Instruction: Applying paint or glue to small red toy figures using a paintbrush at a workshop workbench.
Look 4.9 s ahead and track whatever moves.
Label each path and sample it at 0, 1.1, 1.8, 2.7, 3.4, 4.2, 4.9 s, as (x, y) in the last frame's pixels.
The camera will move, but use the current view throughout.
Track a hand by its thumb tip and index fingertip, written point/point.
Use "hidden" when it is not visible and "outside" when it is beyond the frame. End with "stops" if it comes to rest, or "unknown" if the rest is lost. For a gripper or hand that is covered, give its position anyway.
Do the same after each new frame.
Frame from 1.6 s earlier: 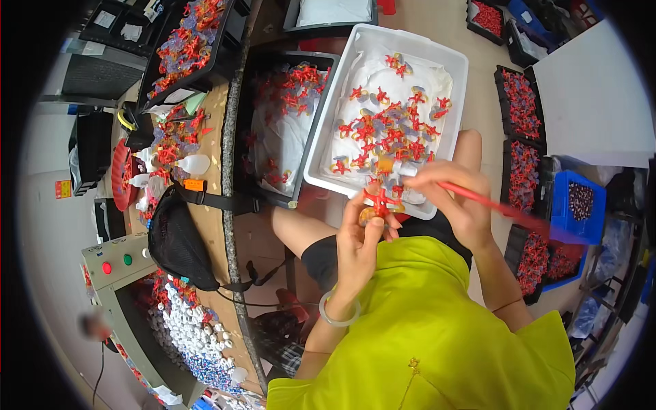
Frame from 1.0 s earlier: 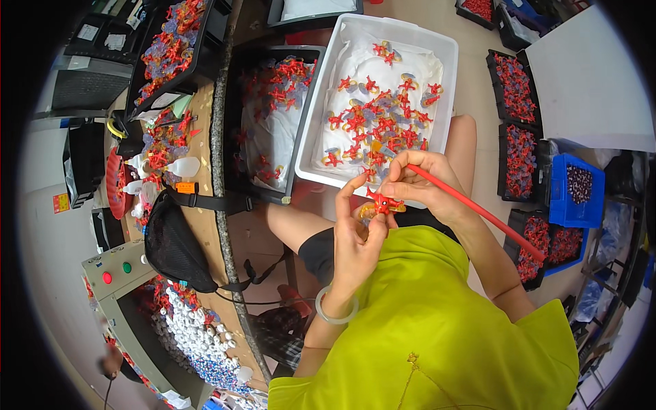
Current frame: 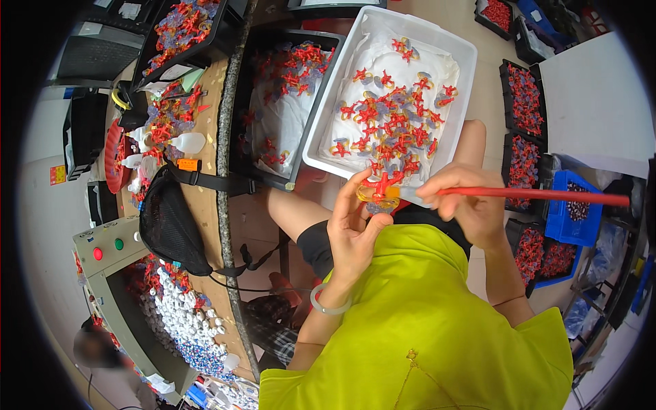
red-handled paintbrush: (507, 193) (496, 172) (428, 174) (429, 191) (463, 199) (450, 200) (475, 219)
red toy figure on gold base: (380, 192) (377, 194) (352, 188) (352, 191) (390, 198) (384, 213) (354, 191)
left hand: (395, 215)/(365, 171) (386, 212)/(358, 172) (356, 210)/(338, 191) (335, 202)/(344, 199) (372, 196)/(383, 192) (364, 206)/(378, 201) (336, 195)/(344, 191)
right hand: (431, 195)/(425, 193) (407, 178)/(407, 178) (375, 169)/(373, 163) (366, 178)/(366, 172) (402, 177)/(416, 171) (393, 190)/(408, 184) (386, 220)/(382, 207)

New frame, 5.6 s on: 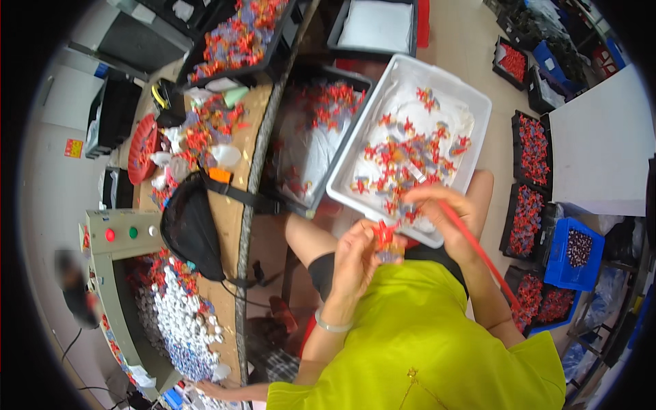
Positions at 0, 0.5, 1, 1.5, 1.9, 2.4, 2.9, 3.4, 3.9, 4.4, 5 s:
red-handled paintbrush: (461, 229) (451, 241) (458, 241) (456, 239) (444, 256) (459, 259) (505, 263) (508, 277) (511, 275) (467, 257) (464, 240)
red toy figure on gold base: (386, 240) (397, 234) (397, 223) (392, 223) (381, 237) (389, 241) (346, 247) (362, 245) (381, 248) (405, 243) (403, 232)
left hand: (367, 229)/(381, 226) (382, 227)/(394, 220) (388, 226)/(385, 227) (386, 227)/(390, 220) (382, 242)/(377, 228) (386, 243)/(393, 242) (351, 250)/(356, 248) (366, 247)/(370, 246) (384, 263)/(376, 245) (406, 258)/(398, 237) (382, 239)/(396, 221)
right hand: (424, 212)/(416, 202) (403, 231)/(399, 221) (415, 226)/(419, 213) (412, 220)/(416, 213) (401, 237)/(407, 232) (415, 231)/(414, 222) (491, 230)/(492, 225) (506, 240)/(509, 236) (495, 235)/(495, 228) (424, 236)/(427, 227) (423, 224)/(424, 216)

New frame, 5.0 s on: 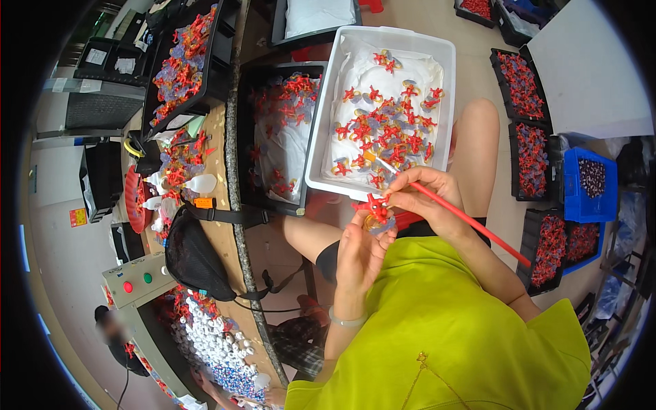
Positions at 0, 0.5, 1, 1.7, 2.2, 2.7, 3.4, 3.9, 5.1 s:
red toy figure on gold base: (377, 212) (371, 210) (381, 217) (394, 224) (393, 228) (392, 228) (389, 227) (385, 222) (392, 227)
left hand: (355, 226)/(371, 201) (391, 219)/(375, 199) (391, 226)/(385, 216) (401, 235)/(394, 224) (399, 240)/(389, 230) (401, 239)/(389, 230) (398, 238)/(393, 230) (393, 228)/(386, 218) (393, 228)/(394, 194)
right hand: (395, 199)/(394, 190) (403, 198)/(403, 189) (400, 207)/(404, 201) (391, 206)/(390, 197) (389, 210)/(390, 202) (394, 211)/(388, 202) (393, 210)/(383, 208) (390, 208)/(381, 205) (399, 214)/(395, 205)

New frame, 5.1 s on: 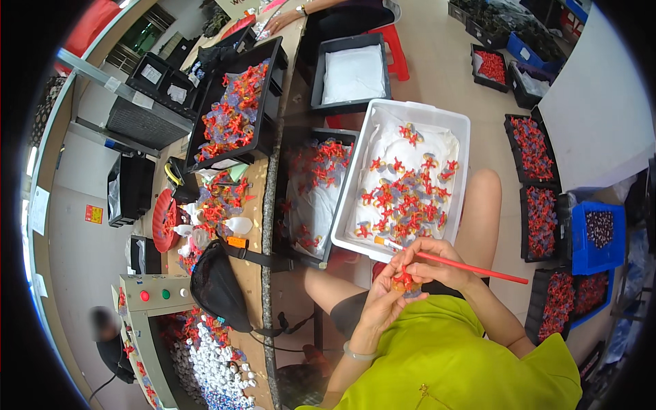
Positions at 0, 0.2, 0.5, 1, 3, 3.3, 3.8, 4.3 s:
red-handled paintbrush: (451, 262) (453, 266) (449, 258) (451, 270) (445, 266) (440, 277) (450, 272) (450, 268)
red toy figure on gold base: (405, 282) (406, 282) (405, 281) (404, 287) (398, 275) stops
left hand: (405, 283)/(408, 255) (408, 281)/(404, 254) (384, 276)/(402, 251) (393, 279)/(407, 256) (383, 276)/(391, 255) (380, 274)/(379, 253) (389, 275)/(384, 256) (393, 279)/(382, 258)

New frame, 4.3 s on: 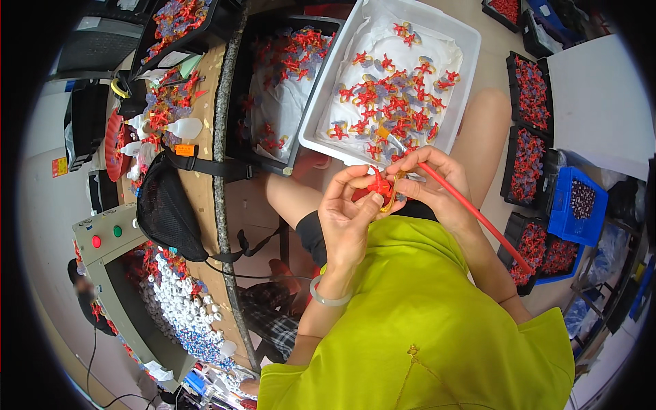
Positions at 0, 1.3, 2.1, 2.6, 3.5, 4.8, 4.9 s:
red-handled paintbrush: (456, 195) (453, 184) (432, 208) (427, 206) (440, 193) (451, 183) (451, 184)
red toy figure on gold base: (382, 190) (385, 202) (378, 201) (378, 197) (374, 178) (379, 180) (379, 180)
left hand: (379, 196)/(366, 167) (388, 202)/(378, 165) (374, 195)/(369, 191) (367, 190)/(367, 187) (389, 197)/(341, 158) (392, 191)/(353, 153) (391, 192)/(355, 153)
right hand: (401, 184)/(404, 168) (399, 188)/(406, 172) (389, 208)/(394, 193) (389, 199)/(389, 191) (396, 183)/(400, 173) (396, 181)/(399, 162) (396, 181)/(399, 162)

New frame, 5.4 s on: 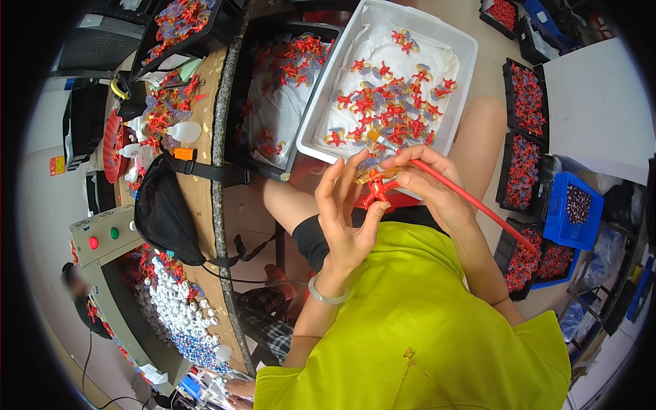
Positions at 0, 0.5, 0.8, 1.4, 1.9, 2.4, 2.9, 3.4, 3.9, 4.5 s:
red-handled paintbrush: (453, 188) (451, 200) (447, 207) (448, 197) (454, 194) (486, 186) (497, 139) (492, 128) (482, 134) (483, 122)
red toy figure on gold base: (376, 186) (378, 199) (382, 200) (382, 199) (387, 195) (399, 159) (399, 159) (399, 159) hidden hidden
left hand: (388, 201)/(341, 160) (362, 183)/(381, 187) (369, 180)/(381, 194) (351, 181)/(379, 194) (348, 183)/(381, 193) (329, 179)/(344, 172) (294, 134)/(295, 127) (284, 120)/(282, 118) (268, 125)/(259, 115) (266, 122)/(253, 118)
right hand: (402, 177)/(400, 163) (402, 190)/(402, 175) (393, 196)/(393, 181) (402, 183)/(401, 175) (407, 181)/(408, 173) (443, 144)/(444, 136) (492, 108)/(492, 103) (488, 98)/(488, 98) (485, 102)/(481, 103) (486, 93)/(486, 94)

